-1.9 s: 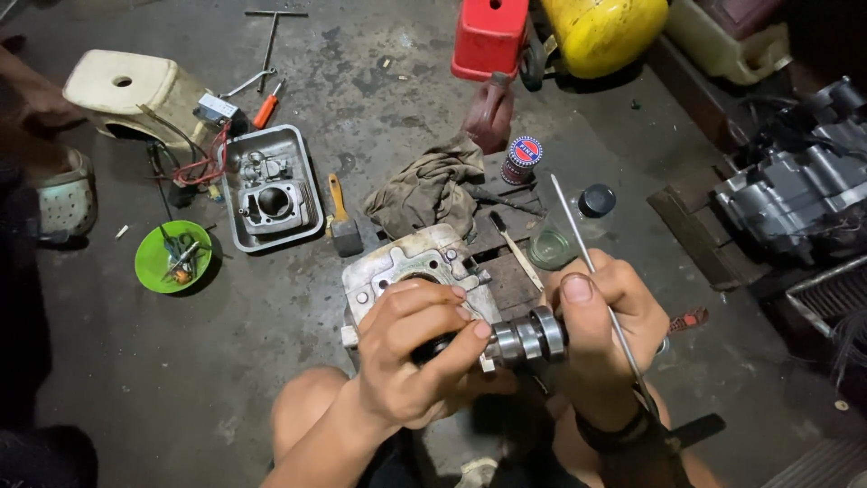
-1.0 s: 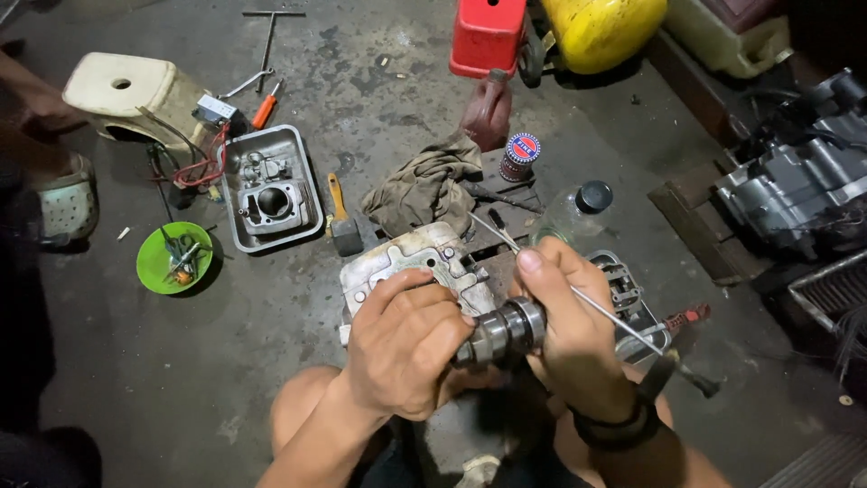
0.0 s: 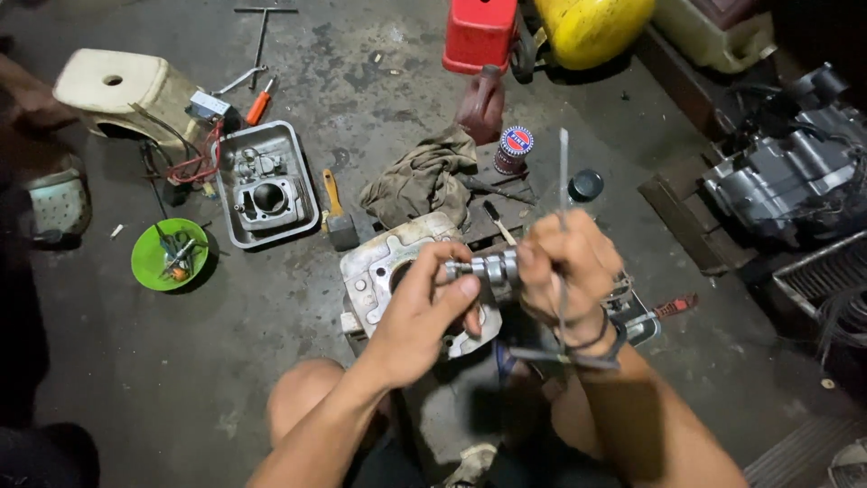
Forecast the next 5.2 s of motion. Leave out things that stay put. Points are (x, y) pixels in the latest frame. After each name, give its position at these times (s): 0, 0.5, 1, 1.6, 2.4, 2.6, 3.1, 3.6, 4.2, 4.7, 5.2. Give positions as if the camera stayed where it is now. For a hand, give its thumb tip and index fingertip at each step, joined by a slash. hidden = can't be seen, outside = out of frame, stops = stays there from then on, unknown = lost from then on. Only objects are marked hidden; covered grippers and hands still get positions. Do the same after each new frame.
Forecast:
steel camshaft with bearings: (485, 267) (440, 227) (447, 234) (459, 255) (475, 271) (479, 272) (478, 277) (483, 280) (477, 300) (479, 296) (481, 287)
long T-handle screwdriver: (564, 251) (493, 216) (513, 215) (546, 227) (580, 240) (591, 244) (587, 245) (591, 240) (589, 258) (607, 272) (601, 264)
left hand: (468, 277)/(471, 257) (425, 235)/(425, 222) (442, 252)/(433, 222) (441, 283)/(437, 249) (458, 299)/(456, 257) (457, 295)/(459, 259) (462, 308)/(459, 262) (473, 311)/(462, 265) (480, 330)/(452, 283) (468, 326)/(450, 265) (468, 320)/(461, 275)
right hand: (521, 237)/(525, 251) (469, 188)/(475, 214) (495, 196)/(488, 220) (508, 228)/(513, 232) (523, 259)/(529, 261) (529, 259)/(535, 266) (530, 266)/(533, 267) (547, 260)/(547, 268) (547, 268)/(547, 284) (529, 298)/(534, 293) (535, 273)/(537, 287)

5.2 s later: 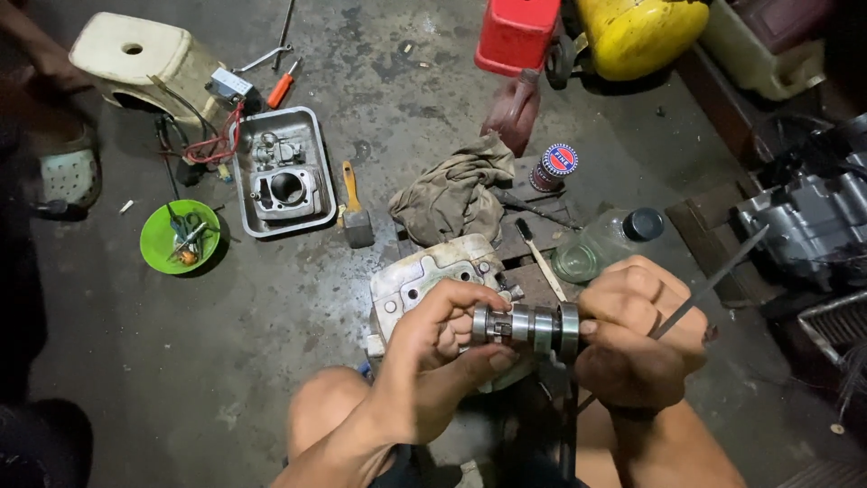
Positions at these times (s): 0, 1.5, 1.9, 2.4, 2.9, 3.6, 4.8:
steel camshaft with bearings: (526, 327) (511, 321) (517, 318) (521, 318) (517, 320) (491, 296) (481, 289)
long T-handle screwdriver: (669, 323) (644, 334) (646, 317) (647, 311) (645, 315) (640, 322) (617, 384)
left hand: (506, 359)/(502, 309) (489, 336)/(488, 307) (493, 334)/(494, 304) (502, 342)/(501, 305) (496, 342)/(498, 306) (468, 317)/(467, 279) (475, 314)/(456, 265)
right hand: (593, 324)/(590, 335) (543, 337)/(561, 335) (563, 325)/(571, 335) (569, 318)/(578, 325) (563, 327)/(573, 339) (648, 331)/(600, 265) (591, 344)/(602, 362)

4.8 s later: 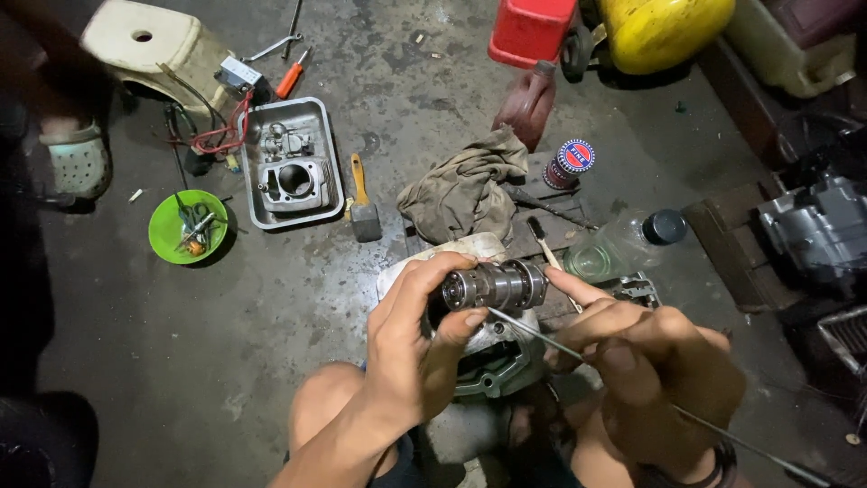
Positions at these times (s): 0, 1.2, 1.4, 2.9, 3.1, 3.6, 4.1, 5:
steel camshaft with bearings: (494, 286) (493, 288) (496, 289) (493, 287) (492, 288) (491, 287) (493, 283) (454, 261)
long T-handle screwdriver: (637, 390) (642, 388) (645, 385) (656, 394) (653, 395) (655, 403) (658, 394) (604, 297)
left hand: (488, 312)/(470, 261) (484, 312)/(468, 260) (487, 315)/(475, 264) (481, 308)/(471, 260) (478, 308)/(469, 261) (478, 307)/(468, 259) (478, 305)/(468, 256) (435, 281)/(424, 239)
right hand: (611, 347)/(622, 367) (603, 347)/(606, 361) (607, 344)/(609, 363) (606, 353)/(602, 359) (599, 354)/(601, 365) (596, 351)/(594, 363) (591, 336)/(597, 354) (582, 289)/(576, 267)

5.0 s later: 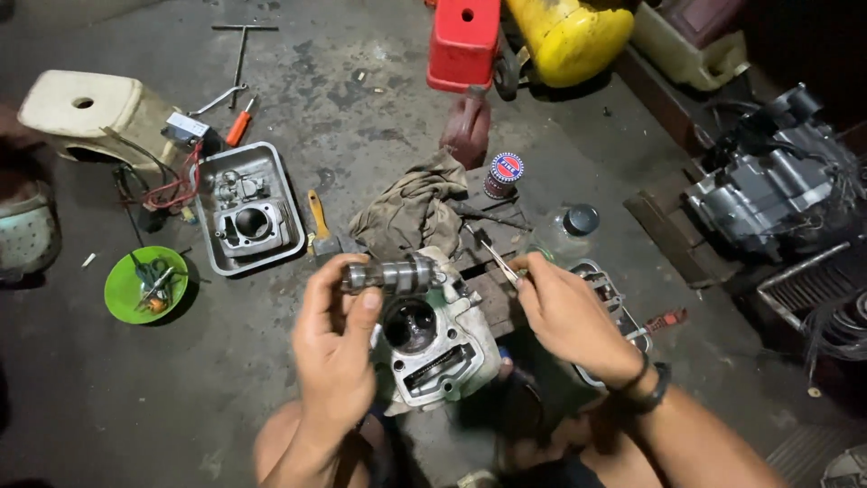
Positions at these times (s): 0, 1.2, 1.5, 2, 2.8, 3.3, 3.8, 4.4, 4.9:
steel camshaft with bearings: (393, 275) (431, 276) (425, 268) stops
long T-handle screwdriver: (528, 289) (456, 336) stops
clear plastic bottle with black cap: (564, 241) (552, 221) (571, 171) (558, 143) (551, 150) (551, 148) (551, 148) (551, 149) (563, 195)
left hand: (376, 297)/(362, 259) (410, 290)/(413, 262) (394, 272)/(402, 258) (396, 276)/(403, 258) (397, 279)/(404, 262) (398, 279)/(405, 262) (399, 280)/(406, 263) (401, 281)/(407, 264) (394, 276)/(401, 260)
right hand: (523, 286)/(517, 267) (544, 253)/(564, 178) (550, 190)/(507, 148) (544, 176)/(467, 147) (545, 193)/(471, 153) (538, 190)/(474, 151) (547, 190)/(474, 151) (537, 172)/(476, 146) (549, 225)/(599, 167)

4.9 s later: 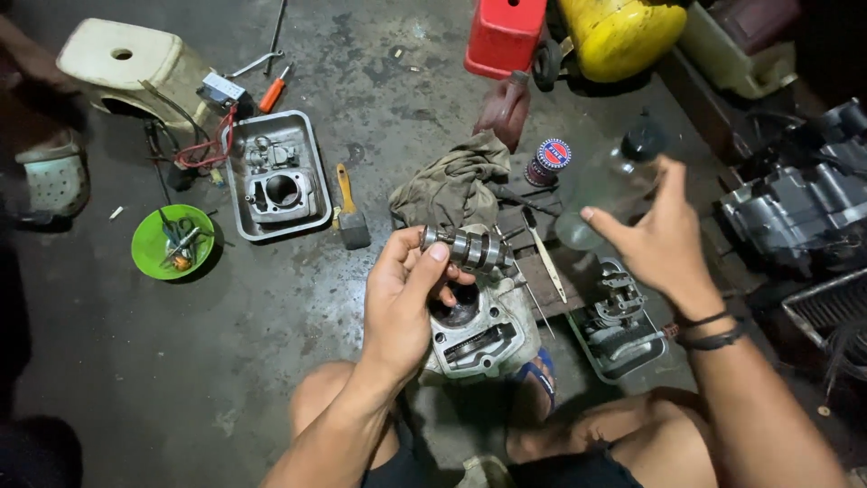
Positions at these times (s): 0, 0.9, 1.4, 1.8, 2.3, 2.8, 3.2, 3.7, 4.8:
steel camshaft with bearings: (467, 248) (462, 250) (500, 266) (519, 288) (517, 303) (521, 321) (517, 319) (529, 324) (537, 326)
clear plastic bottle with black cap: (610, 187) (598, 232) (614, 228) stops
left hand: (436, 251)/(442, 237) (431, 252)/(437, 238) (466, 272)/(478, 256) (506, 317)/(495, 274) (515, 330)/(493, 294) (534, 348)/(494, 302) (518, 344)/(497, 305) (507, 331)/(516, 323) (521, 339)/(522, 346)
right hand: (590, 216)/(647, 162) (591, 251)/(640, 184) (496, 288)/(513, 243) (582, 271)/(560, 249) (574, 271)/(559, 266) (576, 267)/(551, 277) (580, 286)/(563, 283) (590, 330)/(585, 336) (589, 338)/(597, 344)

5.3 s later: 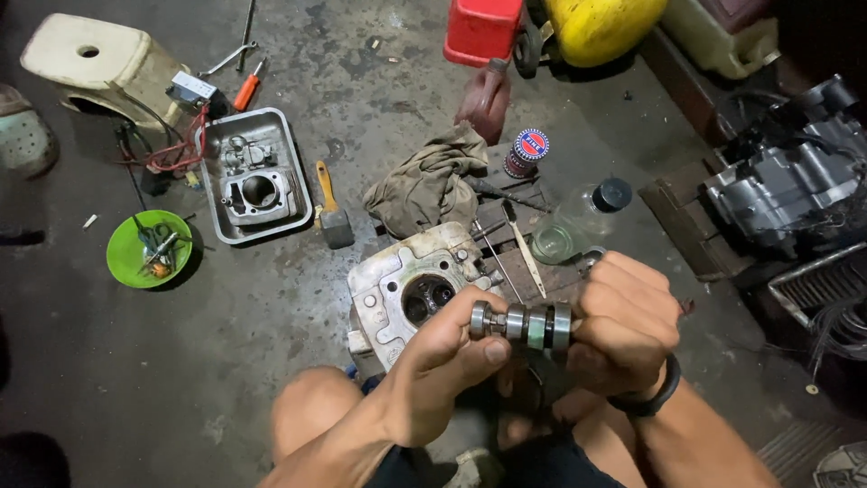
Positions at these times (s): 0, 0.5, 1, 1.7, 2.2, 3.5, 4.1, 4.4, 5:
steel camshaft with bearings: (522, 325) (522, 323) (512, 317) (516, 319) (509, 310) (514, 316) (508, 307) (508, 307) (509, 315)
left hand: (501, 344)/(512, 332) (497, 336)/(510, 333) (488, 324)/(498, 333) (489, 330)/(500, 330) (479, 318)/(491, 323) (492, 337)/(501, 320) (487, 325)/(488, 321) (486, 323)/(490, 320) (483, 324)/(483, 332)
right hand: (564, 337)/(576, 342) (559, 321)/(583, 341) (549, 324)/(576, 339) (553, 318)/(580, 338) (543, 313)/(565, 334) (554, 325)/(569, 330) (553, 309)/(568, 325) (551, 304)/(567, 323) (545, 320)/(569, 335)

